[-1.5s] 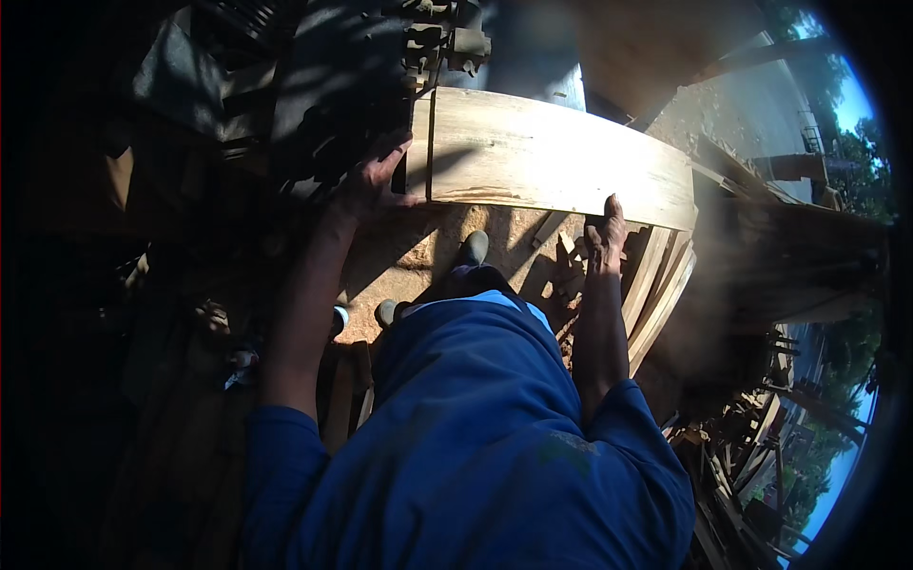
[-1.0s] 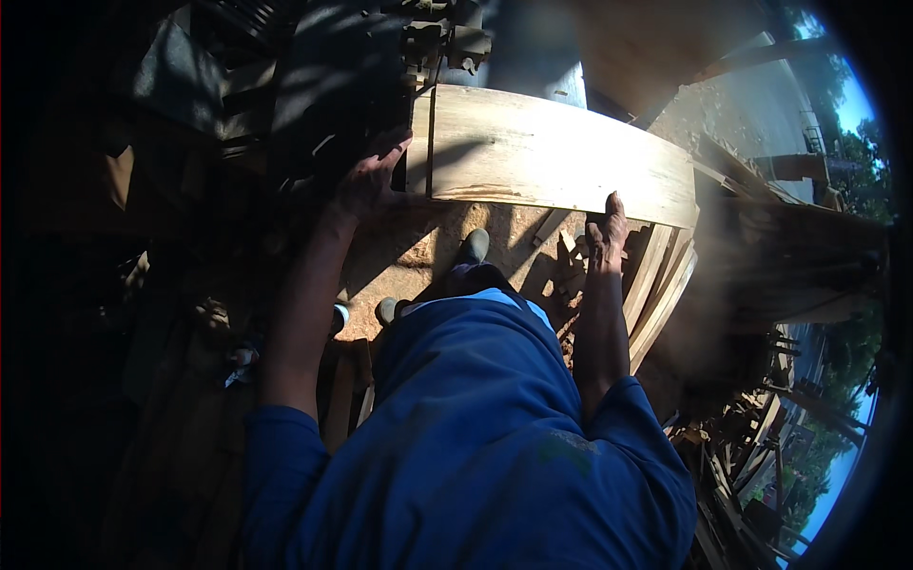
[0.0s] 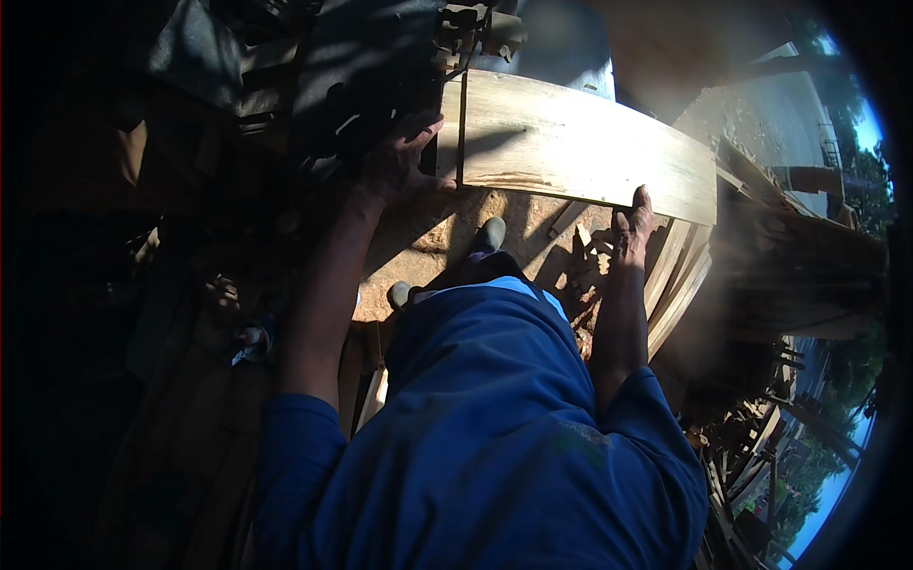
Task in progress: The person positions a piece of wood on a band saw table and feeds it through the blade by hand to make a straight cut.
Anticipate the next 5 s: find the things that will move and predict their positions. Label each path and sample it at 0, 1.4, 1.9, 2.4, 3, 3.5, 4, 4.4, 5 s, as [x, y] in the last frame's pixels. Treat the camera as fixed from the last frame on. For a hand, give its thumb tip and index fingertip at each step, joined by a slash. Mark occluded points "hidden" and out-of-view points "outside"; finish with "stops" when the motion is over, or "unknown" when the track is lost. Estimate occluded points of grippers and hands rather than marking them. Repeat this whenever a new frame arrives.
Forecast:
right hand: [646, 187]/[635, 182] [647, 178]/[635, 171] [650, 175]/[638, 167] [647, 174]/[636, 167] stops

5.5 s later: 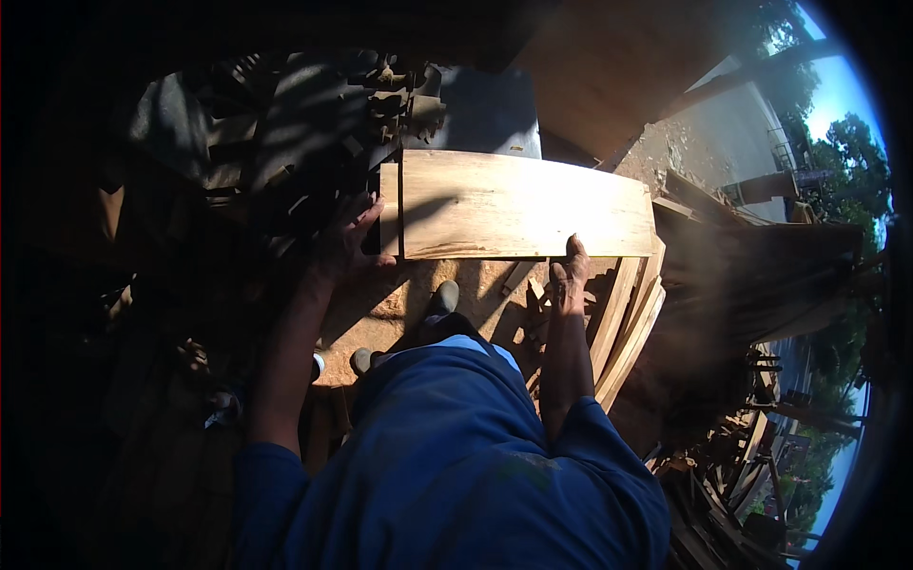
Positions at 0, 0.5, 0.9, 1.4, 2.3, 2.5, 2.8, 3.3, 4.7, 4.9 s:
wide wooden board with notched ends: [524, 208] [535, 294] [671, 290] [553, 345] [525, 239] [526, 241] [516, 240] [533, 228] [526, 217] [525, 217]
left hand: [392, 267]/[381, 201] [388, 343]/[365, 288] [395, 338]/[433, 303] [374, 327]/[400, 326] [358, 239]/[361, 244] [376, 233]/[367, 240] [381, 274]/[363, 242] [403, 241]/[390, 205] [397, 233]/[384, 202] [397, 231]/[383, 202]
right hand: [577, 234]/[569, 230] [563, 325]/[574, 314] [628, 382]/[656, 368] [570, 385]/[573, 362] [584, 284]/[584, 282] [589, 264]/[579, 260] [594, 263]/[581, 261] [591, 257]/[582, 254] [588, 249]/[578, 246] [587, 249]/[579, 246]

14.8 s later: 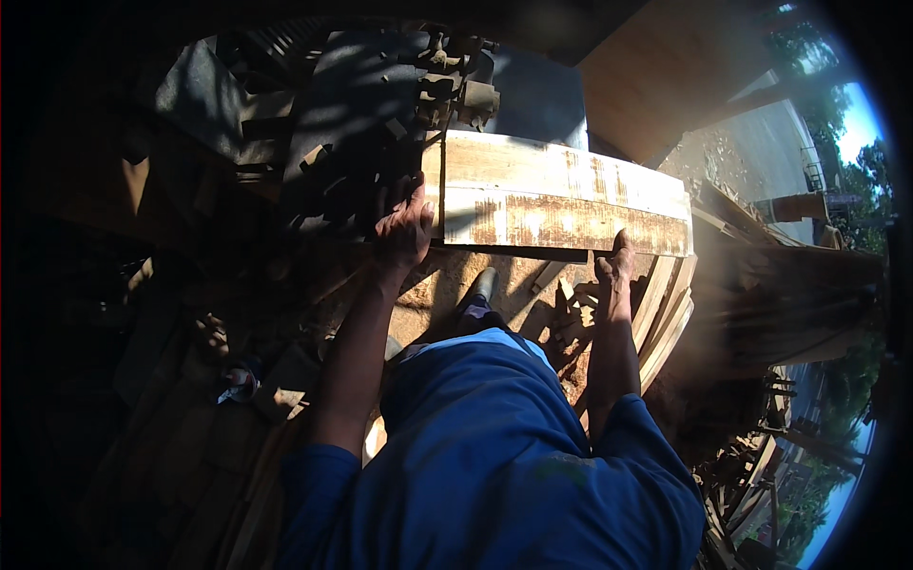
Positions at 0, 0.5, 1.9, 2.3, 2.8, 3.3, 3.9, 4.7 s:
wide wooden board with notched ends: [566, 198] [566, 198] [568, 198] [569, 199] [565, 206] [577, 215] [608, 211] [589, 221]
left hand: [428, 206]/[420, 177] [428, 204]/[420, 179] [429, 206]/[420, 179] [430, 206]/[421, 178] [421, 204]/[422, 176] [446, 217]/[449, 183] [454, 267]/[469, 245] [460, 273]/[443, 256]
right hand: [626, 232]/[618, 227] [626, 232]/[617, 226] [628, 232]/[618, 226] [628, 232]/[618, 226] [621, 250]/[615, 248] [631, 251]/[633, 250] [652, 230]/[658, 231] [628, 226]/[616, 232]

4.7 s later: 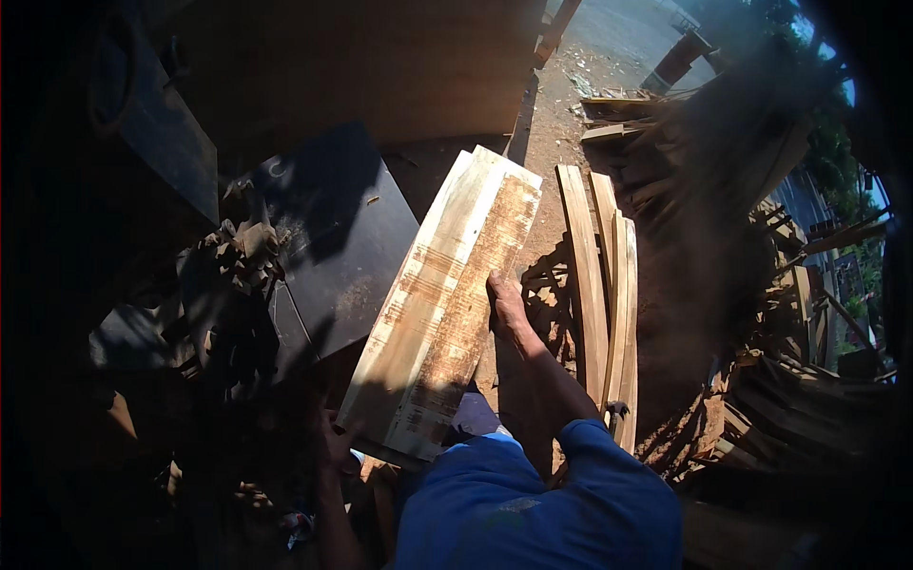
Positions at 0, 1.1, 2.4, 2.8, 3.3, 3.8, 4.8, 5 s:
wide wooden board with notched ends: [449, 296] [415, 384] [394, 263] [381, 245] [394, 229] [378, 240] stops
left hand: [361, 421]/[343, 409] [361, 413]/[389, 387] [347, 399]/[316, 362] [334, 375]/[310, 344] [331, 367]/[307, 339] [327, 373]/[301, 336] [319, 360]/[296, 330] [319, 360]/[297, 330]
right hand: [494, 272]/[488, 279] [439, 370]/[453, 341] [469, 224]/[462, 217] [454, 190]/[446, 185] [469, 179]/[462, 175] [448, 190]/[453, 193] [449, 179]/[454, 187] [450, 179]/[454, 186]

